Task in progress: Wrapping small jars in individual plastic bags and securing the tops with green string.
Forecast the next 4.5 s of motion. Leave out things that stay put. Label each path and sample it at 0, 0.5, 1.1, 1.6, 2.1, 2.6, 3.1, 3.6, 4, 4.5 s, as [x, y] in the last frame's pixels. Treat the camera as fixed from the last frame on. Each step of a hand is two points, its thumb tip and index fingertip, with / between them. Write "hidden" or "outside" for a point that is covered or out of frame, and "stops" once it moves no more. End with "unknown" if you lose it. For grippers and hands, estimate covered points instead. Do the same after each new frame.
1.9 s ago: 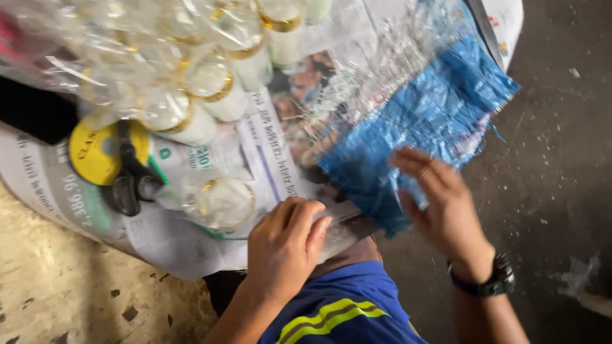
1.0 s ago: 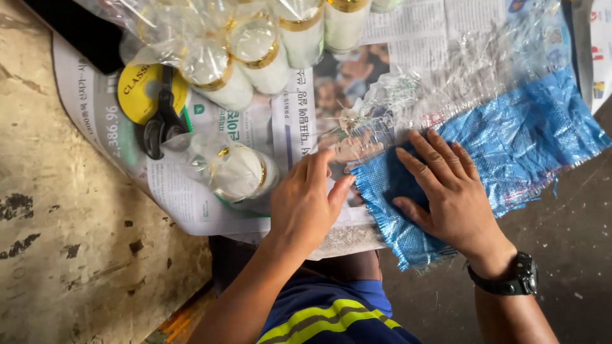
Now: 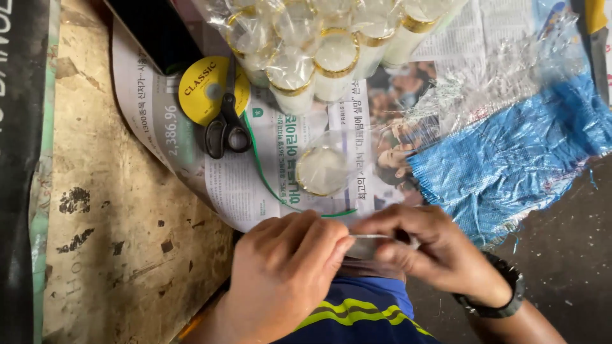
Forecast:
small gold-rimmed white jar in clear bag: [320, 171] [320, 171] [320, 171] [320, 171] [321, 174] [327, 172] [327, 171] [326, 169] [327, 167] [329, 183]
left hand: [351, 233]/[331, 249] [340, 287]/[326, 215] [152, 186]/[162, 169] [283, 173]/[285, 137] [318, 166]/[311, 155] [314, 158]/[307, 167] [312, 164]/[310, 157] [315, 162]/[314, 159] [275, 148]/[296, 155] [330, 149]/[321, 151]
right hand: [378, 254]/[355, 230] [356, 265]/[357, 255] [366, 221]/[370, 226] [366, 192]/[383, 116] [322, 153]/[324, 150] [331, 159]/[343, 175] [340, 180]/[344, 179] [319, 177]/[339, 185] [339, 157]/[334, 172] [329, 179]/[342, 176]

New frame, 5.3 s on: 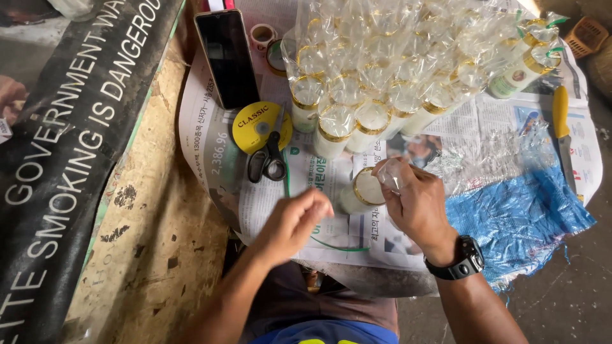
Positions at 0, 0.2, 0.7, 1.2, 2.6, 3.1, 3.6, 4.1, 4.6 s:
small gold-rimmed white jar in clear bag: [363, 190] [364, 191] [408, 243] [382, 196] [370, 192] [370, 198] [372, 196] stops
thin clear tying strand: hidden hidden [362, 238] hidden [382, 212] [382, 196] [381, 180] [389, 173] [385, 176]
left hand: [322, 206]/[329, 217] [381, 263]/[388, 276] [348, 227]/[345, 236] [380, 202]/[370, 201] [371, 223]/[362, 232] [375, 163]/[384, 169] [378, 180]/[383, 184] [384, 170]/[385, 177] [376, 179]/[373, 191]
right hand: [388, 174]/[390, 185] [390, 186]/[381, 184] [434, 244]/[420, 236] [392, 179]/[381, 200] [387, 178]/[379, 177] [378, 186]/[373, 187] [387, 177]/[381, 186] [394, 180]/[393, 185] [395, 179]/[393, 180]

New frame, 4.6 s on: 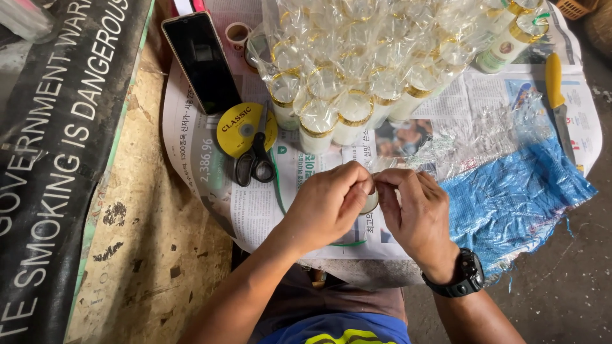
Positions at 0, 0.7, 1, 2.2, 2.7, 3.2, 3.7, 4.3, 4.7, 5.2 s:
thin clear tying strand: [373, 178] [366, 183] [360, 174] [373, 188] [377, 187] [381, 187] [373, 191] [375, 190] [376, 192] [380, 191]
left hand: [363, 184]/[361, 195] [355, 178]/[340, 182] [352, 168]/[338, 172] [366, 200]/[374, 201] [376, 189]/[375, 198] [379, 180]/[376, 177] [368, 185]/[361, 195] [369, 179]/[374, 192] [369, 179]/[371, 188] [373, 180]/[377, 191]
right hand: [384, 180]/[382, 181] [413, 207]/[398, 216] [379, 241]/[364, 241] [376, 187]/[374, 193] [386, 190]/[380, 199] [381, 195]/[376, 197] [387, 187]/[383, 190] [378, 193]/[373, 194] [383, 193]/[383, 195] [386, 191]/[385, 195]

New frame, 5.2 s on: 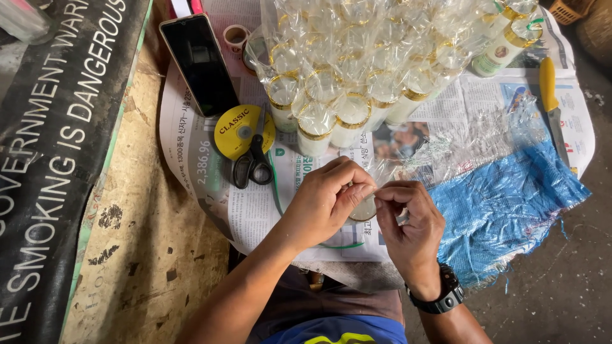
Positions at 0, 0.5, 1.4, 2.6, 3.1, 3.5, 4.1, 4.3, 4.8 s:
small gold-rimmed white jar in clear bag: [361, 205] [361, 203] [358, 204] [339, 209] [353, 212] stops
black-handled scissors: [255, 150] [255, 150] [255, 150] [246, 152] [220, 186] [308, 198] [231, 192] [223, 208] [247, 215]
green ribbon: [280, 209] [280, 209] [280, 209] [280, 209] [280, 209] [280, 209] [280, 209] [280, 209] [319, 226]
thin clear tying strand: [375, 192] [379, 194] [376, 196] hidden [364, 206] [366, 216] hidden hidden hidden
left hand: [367, 182]/[371, 192] [364, 181]/[370, 190] [355, 173]/[343, 177] [254, 168]/[243, 142] [246, 196]/[235, 174] [273, 211]/[298, 181] [216, 215]/[216, 186] [202, 231]/[203, 214] [303, 232]/[306, 217]
right hand: [381, 192]/[379, 196] [385, 192]/[383, 192] [411, 223]/[401, 229] [333, 186]/[338, 187] [377, 200]/[373, 201] [376, 208]/[373, 204] [396, 286]/[373, 253] [338, 271]/[336, 253] [353, 264]/[355, 260]

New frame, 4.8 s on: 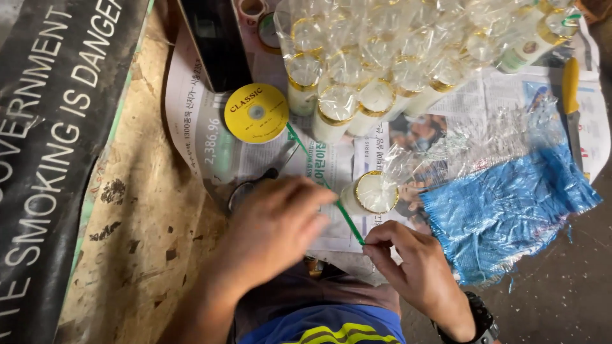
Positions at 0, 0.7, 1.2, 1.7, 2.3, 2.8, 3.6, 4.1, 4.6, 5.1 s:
small gold-rimmed white jar in clear bag: [371, 194] [371, 194] [371, 194] [371, 194] [380, 206] [383, 207] [384, 207] [380, 206] [374, 206] [372, 205]
yellow ribbon spool: [256, 113] [261, 127] [256, 123] [260, 125] [266, 141] stops
green ribbon: [341, 208] [423, 192] [376, 173] [375, 187] [382, 207] [388, 202] [388, 202] [385, 206] [378, 215] [379, 215]
left hand: [323, 213]/[329, 197] [412, 187]/[400, 186] [365, 170]/[363, 171] [364, 192]/[364, 185] [380, 208]/[382, 208] [385, 194]/[381, 198] [379, 193]/[383, 197] [374, 205]/[370, 206] [363, 229]/[357, 227] [370, 227]/[356, 228]
right hand: [369, 249]/[371, 245] [436, 184]/[437, 188] [396, 179]/[388, 180] [415, 210]/[413, 212] [394, 197]/[386, 193] [402, 193]/[396, 193] [416, 194]/[404, 196] [401, 199]/[401, 205] [433, 191]/[426, 186] [383, 200]/[393, 200]

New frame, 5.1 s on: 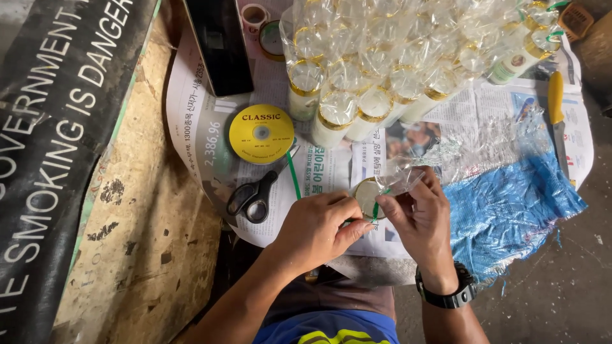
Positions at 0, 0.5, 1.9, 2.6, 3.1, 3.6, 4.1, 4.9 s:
small gold-rimmed white jar in clear bag: [369, 200] [366, 196] [381, 185] stops
black-handled scissors: [262, 187] [262, 187] [329, 260] [380, 246] [354, 231] [324, 179] [347, 178] [249, 159]
green ribbon: [376, 209] [377, 207] [364, 216] [360, 212] [334, 206] stops
left hand: [368, 220]/[354, 222] [381, 234]/[362, 241] [319, 303]/[337, 286] [381, 286]/[388, 252] [354, 269]/[361, 216] [286, 190]/[312, 154] [308, 189]/[330, 164] [235, 191]/[241, 156]
right hand: [380, 195]/[389, 196] [385, 177]/[391, 189] [408, 204]/[405, 203] [417, 211]/[413, 215] [416, 184]/[405, 165] [390, 158]/[398, 165] [405, 172]/[408, 167] [465, 323]/[445, 274]

